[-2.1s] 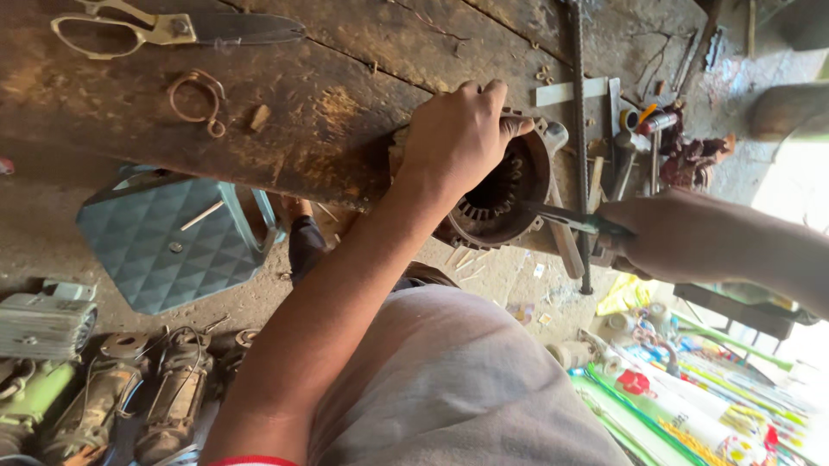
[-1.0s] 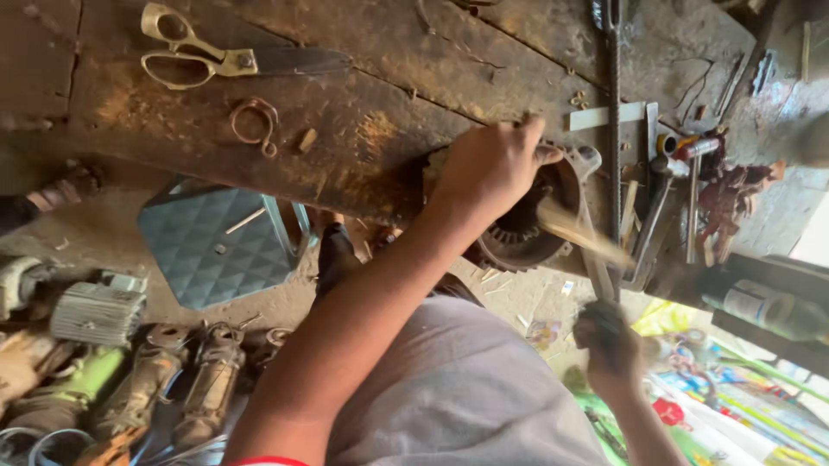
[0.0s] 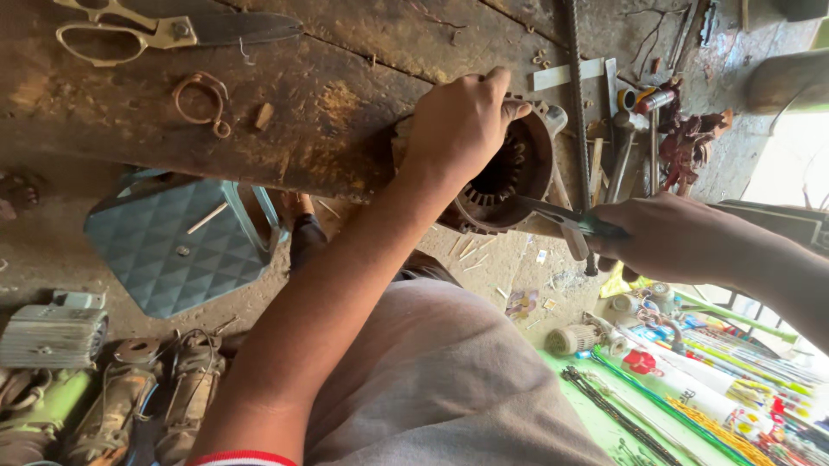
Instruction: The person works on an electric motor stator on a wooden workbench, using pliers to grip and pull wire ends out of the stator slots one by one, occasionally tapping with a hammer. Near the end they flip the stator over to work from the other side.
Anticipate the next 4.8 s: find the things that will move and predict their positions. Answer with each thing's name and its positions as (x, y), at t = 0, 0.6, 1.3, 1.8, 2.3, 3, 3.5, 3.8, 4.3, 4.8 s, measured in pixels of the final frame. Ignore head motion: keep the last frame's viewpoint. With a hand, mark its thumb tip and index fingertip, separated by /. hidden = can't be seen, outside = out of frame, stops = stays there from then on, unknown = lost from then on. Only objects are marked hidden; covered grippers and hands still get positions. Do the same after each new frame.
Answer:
electric motor stator: (495, 171) (496, 173) (499, 174) (499, 180) (489, 173) (474, 164) (448, 147) (452, 167) (480, 177) (498, 184)
green-handled long-nose pliers: (573, 220) (584, 216) (571, 224) (567, 245) (590, 329) (521, 301) (577, 264) (590, 269) (579, 214) (585, 225)
thin wooden slot wedge: hidden hidden hidden (521, 198) (608, 252) hidden hidden hidden hidden hidden
left hand: (522, 107)/(495, 94) (512, 105)/(503, 87) (527, 110)/(506, 93) (538, 109)/(506, 98) (519, 112)/(491, 98) (506, 104)/(487, 72) (450, 87)/(415, 74) (484, 99)/(479, 117) (494, 99)/(493, 105) (522, 108)/(508, 103)
right hand: (584, 242)/(584, 244) (600, 235)/(608, 245) (574, 245)/(593, 263) (572, 266)/(573, 247) (578, 352)/(577, 341) (528, 320)/(527, 302) (579, 284)/(582, 257) (592, 293)/(588, 266) (615, 230)/(605, 223) (606, 241)/(601, 231)

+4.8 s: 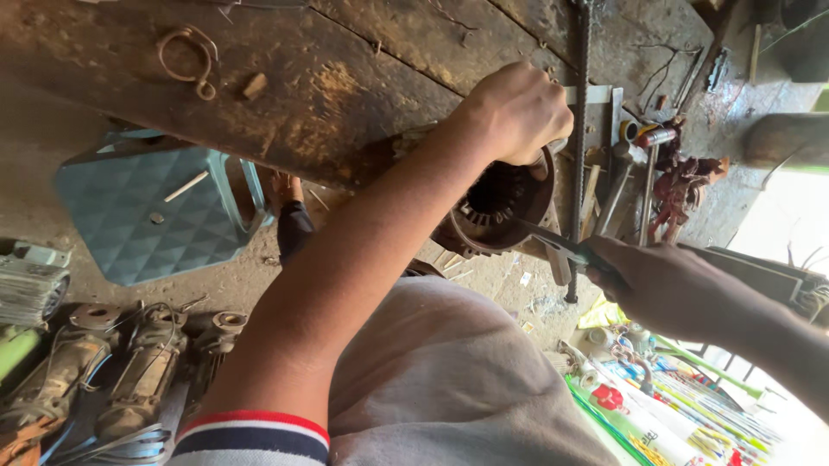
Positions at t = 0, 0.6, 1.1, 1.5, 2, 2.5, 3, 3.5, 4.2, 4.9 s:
electric motor stator: (492, 197) (505, 201) (506, 209) (491, 203) (498, 211) (507, 215) (490, 211) (481, 196) (492, 186) (486, 177)
green-handled long-nose pliers: (573, 250) (571, 267) (563, 278) (539, 286) (553, 260) (544, 265) (524, 270) (482, 347) (472, 312) (544, 272)
left hand: (526, 123)/(513, 116) (539, 129)/(524, 122) (547, 126)/(538, 130) (535, 133)/(534, 137) (540, 124)/(526, 133) (550, 143)/(540, 136) (536, 142)/(535, 149) (557, 164)/(533, 141) (477, 152)/(483, 129) (476, 169)/(436, 108)
right hand: (592, 269)/(589, 259) (578, 285)/(570, 284) (565, 307)/(574, 306) (529, 309)/(528, 302) (553, 262)/(538, 281) (538, 279)/(532, 303) (520, 288)/(526, 285) (472, 354)/(470, 343) (465, 318)/(468, 312) (545, 295)/(549, 274)

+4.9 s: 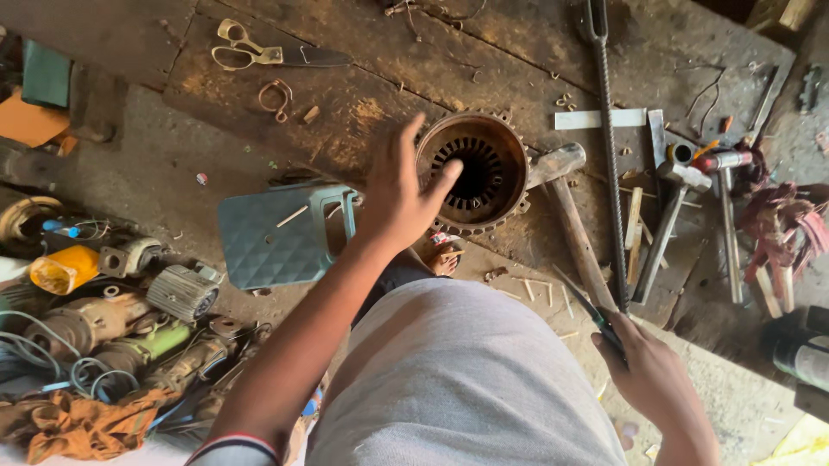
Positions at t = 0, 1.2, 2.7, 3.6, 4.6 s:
electric motor stator: (470, 172) (472, 138) (490, 180) (489, 182) (490, 193)
green-handled long-nose pliers: (596, 315) (529, 254) (522, 307) (504, 303) (489, 298)
left hand: (457, 163)/(420, 115) (496, 82)/(504, 68) (567, 195)/(554, 197) (558, 193)/(552, 193) (540, 175)/(546, 168)
right hand: (596, 339)/(606, 320) (522, 280)/(536, 248) (520, 330)/(529, 300) (499, 321)/(510, 301) (488, 320)/(481, 304)

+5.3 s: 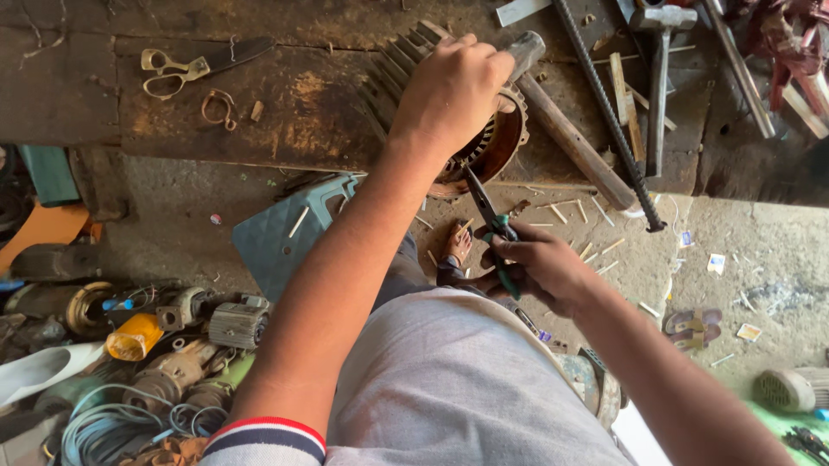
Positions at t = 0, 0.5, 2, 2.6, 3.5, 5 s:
electric motor stator: (448, 114) (446, 120) (376, 63) (396, 81) (413, 97) (414, 96)
green-handled long-nose pliers: (495, 225) (501, 215) (578, 260) (482, 125) (480, 122) (469, 139)
left hand: (497, 81)/(494, 72) (514, 93)/(496, 77) outside/(317, 4) outside (425, 5)/(401, 22) (426, 9)/(402, 26)
right hand: (499, 241)/(487, 235) (502, 236)/(512, 233) (571, 278)/(563, 264) (486, 140)/(490, 118) (500, 134)/(525, 140) (454, 162)/(487, 177)

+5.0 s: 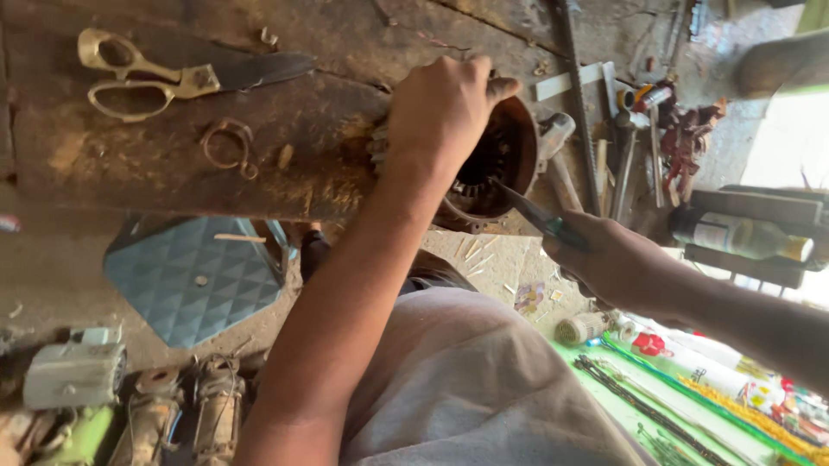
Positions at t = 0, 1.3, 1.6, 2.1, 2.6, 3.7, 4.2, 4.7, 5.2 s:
electric motor stator: (477, 162) (479, 165) (480, 173) (476, 162) (486, 158) (438, 143) (445, 131) (486, 154) (486, 154)
green-handled long-nose pliers: (547, 223) (552, 227) (536, 260) (530, 194) (540, 196) (527, 287) (570, 218) (556, 206) (549, 203)
thin wooden slot wedge: hidden hidden hidden hidden hidden (612, 136) (637, 169) stops
left hand: (516, 89)/(469, 86) (520, 90)/(485, 88) (513, 94)/(487, 92) (517, 90)/(479, 85) (510, 79)/(490, 84) (453, 81)/(426, 65) (413, 68)/(366, 57) (413, 169)/(394, 138) (442, 192)/(416, 180)
right hand: (539, 244)/(559, 257) (549, 254)/(558, 255) (534, 280)/(540, 264) (582, 227)/(549, 180) (532, 219)/(542, 236) (525, 298)/(518, 294) (568, 234)/(561, 217) (559, 225)/(556, 203) (554, 224)/(550, 200)

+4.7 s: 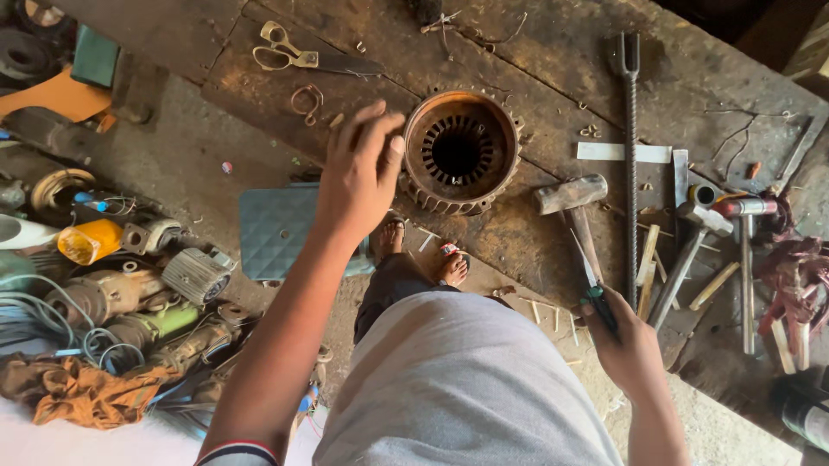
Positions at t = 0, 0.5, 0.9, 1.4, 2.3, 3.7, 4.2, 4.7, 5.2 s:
electric motor stator: (460, 151) (460, 151) (460, 151) (478, 170) (489, 178) (498, 189) (494, 187) (472, 160) (474, 173)
green-handled long-nose pliers: (593, 289) (585, 281) (603, 277) (530, 284) (505, 235) (529, 259) (528, 299) (610, 397) (579, 381)
thin wooden slot wedge: hidden hidden hidden hidden hidden hidden (501, 216) (771, 243) (721, 363)
left hand: (401, 144)/(398, 119) (428, 179)/(417, 170) (430, 146)/(428, 114) (510, 119)/(500, 109) (522, 123)/(511, 115) (519, 128)/(517, 125) (522, 127)/(511, 125) (520, 160)/(502, 117) (485, 226)/(496, 212)
right hand: (588, 308)/(599, 290) (580, 303)/(591, 283) (589, 303)/(608, 269) (530, 311)/(542, 273) (531, 284)/(517, 227) (518, 278)/(518, 294) (527, 329)/(519, 325) (596, 416)/(602, 396) (561, 395)/(572, 371)

